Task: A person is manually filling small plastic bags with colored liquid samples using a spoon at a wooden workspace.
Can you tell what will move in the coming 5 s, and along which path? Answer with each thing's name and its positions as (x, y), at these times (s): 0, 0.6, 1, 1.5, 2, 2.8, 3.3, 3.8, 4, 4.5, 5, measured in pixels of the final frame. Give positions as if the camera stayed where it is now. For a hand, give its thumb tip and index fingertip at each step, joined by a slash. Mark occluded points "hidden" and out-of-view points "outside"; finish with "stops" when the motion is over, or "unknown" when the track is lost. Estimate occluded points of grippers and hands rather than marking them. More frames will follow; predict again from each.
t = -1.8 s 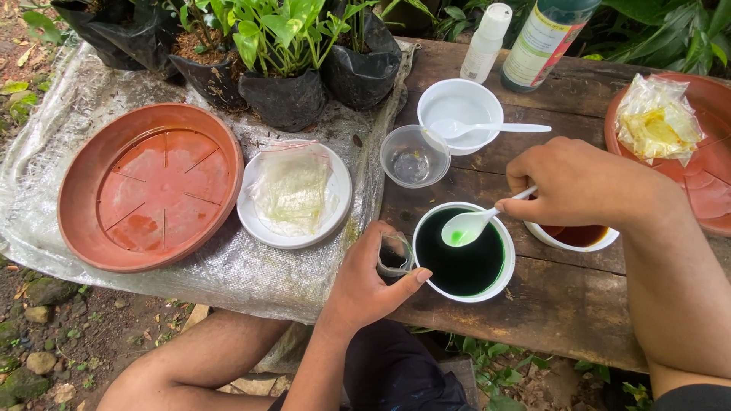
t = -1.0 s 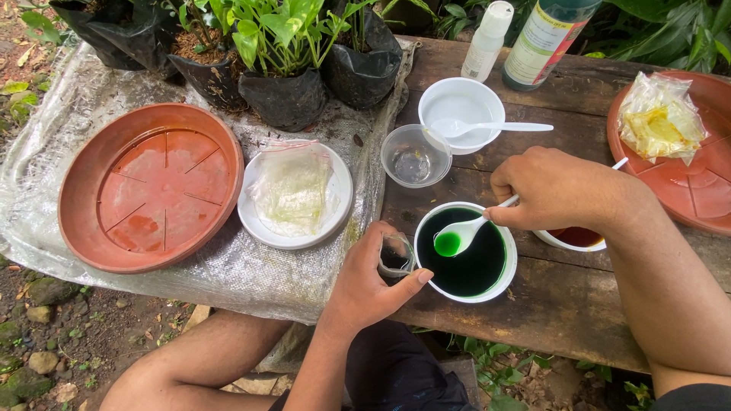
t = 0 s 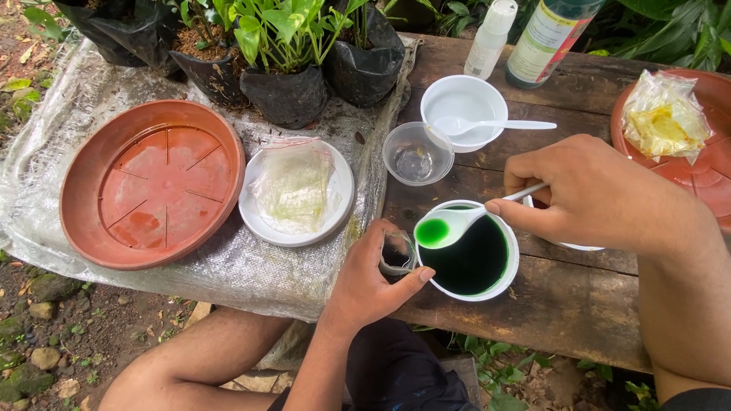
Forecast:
white plastic spoon, green-stained: (464, 218) (437, 224) (437, 224) (437, 228) (437, 235) (489, 214) (494, 214) (493, 214) (486, 230) (464, 248) (464, 248)
small zip bag of dark liquid: (396, 253) (399, 262) (397, 263) (396, 261) (394, 259) (232, 316) hidden hidden hidden (215, 261) (339, 271)
left hand: (431, 267)/(404, 247) (432, 267)/(407, 244) (431, 268)/(405, 248) (431, 269)/(404, 244) (432, 270)/(404, 245) (204, 354)/(256, 271) unknown
right hand: (492, 208)/(531, 212) (467, 226)/(496, 221) (468, 229)/(499, 220) (469, 231)/(488, 216) (467, 236)/(488, 219) (513, 209)/(553, 207) (508, 203)/(547, 205) (502, 206)/(544, 207) (491, 214)/(535, 210) (504, 178)/(529, 162) (525, 132)/(515, 120)

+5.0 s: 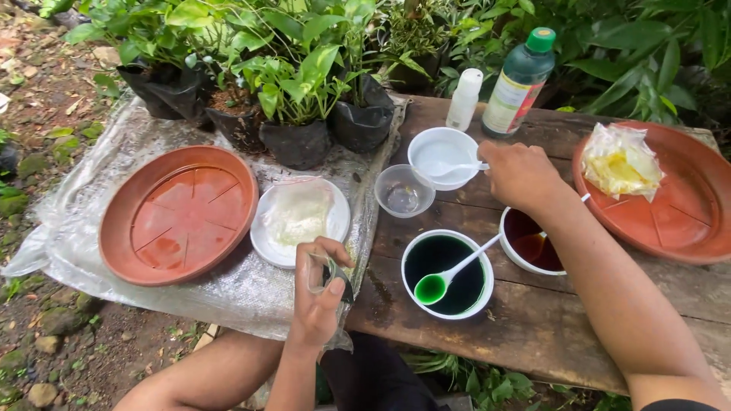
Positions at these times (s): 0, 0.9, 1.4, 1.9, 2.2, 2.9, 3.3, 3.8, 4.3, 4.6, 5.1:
white plastic spoon: (461, 168) (466, 162) (454, 158) (411, 223) (393, 254) (385, 271) (385, 275) (462, 154) (453, 168) stops
small zip bag of dark liquid: (332, 277) (348, 281) (350, 280) (352, 280) (355, 282) (355, 287) (351, 287) (349, 283) (336, 294) (330, 307) (270, 340)
left hand: (341, 277)/(333, 262) (366, 287)/(355, 270) (373, 295)/(359, 268) (376, 297)/(360, 265) (379, 296)/(359, 266) (377, 300)/(361, 261) (375, 301)/(358, 267) (375, 299)/(358, 267) (336, 315)/(345, 271) (313, 335)/(333, 284) (243, 339)/(260, 325)
right hand: (496, 172)/(487, 162) (506, 170)/(487, 168) (501, 164)/(481, 170) (469, 226)/(445, 226) (454, 256)/(428, 257) (450, 284)/(425, 270) (463, 295)/(431, 274) (501, 170)/(484, 164) (468, 190)/(482, 145) (351, 330)/(356, 288) (280, 330)/(288, 328)

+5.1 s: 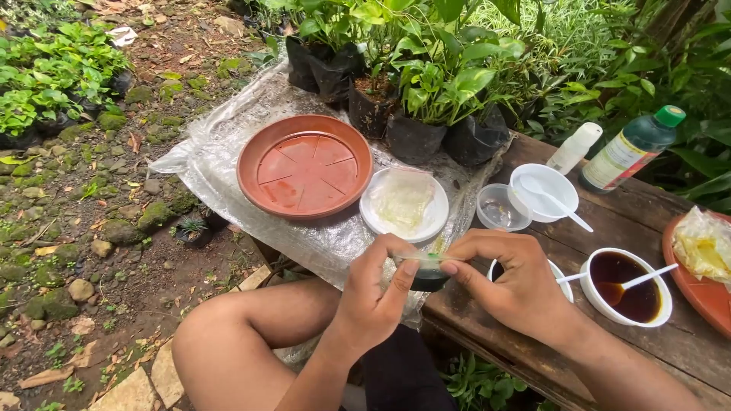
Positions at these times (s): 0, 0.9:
small zip bag of dark liquid: (426, 272) (319, 187)
left hand: (413, 262)/(415, 260) (307, 183)/(311, 176)
right hand: (441, 265)/(439, 269) (332, 177)/(328, 170)

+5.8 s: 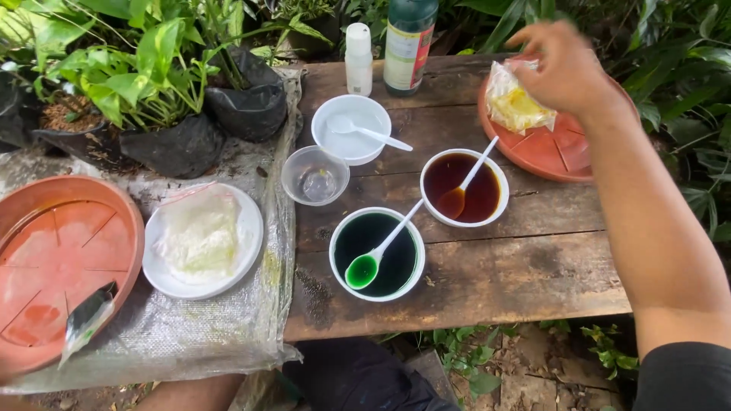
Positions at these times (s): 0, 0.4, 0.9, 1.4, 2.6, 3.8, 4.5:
bunch of yellow-stained plastic bags: (517, 100) (510, 96) (536, 111) (537, 116) (539, 114) (536, 123) (544, 116)
left hand: (45, 384)/(58, 365) (258, 303)/(273, 302) (265, 298)/(279, 292) stops
right hand: (507, 67)/(509, 48) (501, 96)/(498, 81) (506, 76)/(535, 63) (512, 79)/(536, 88) (509, 82)/(509, 70) (512, 139)/(550, 104) (558, 119)/(585, 88)

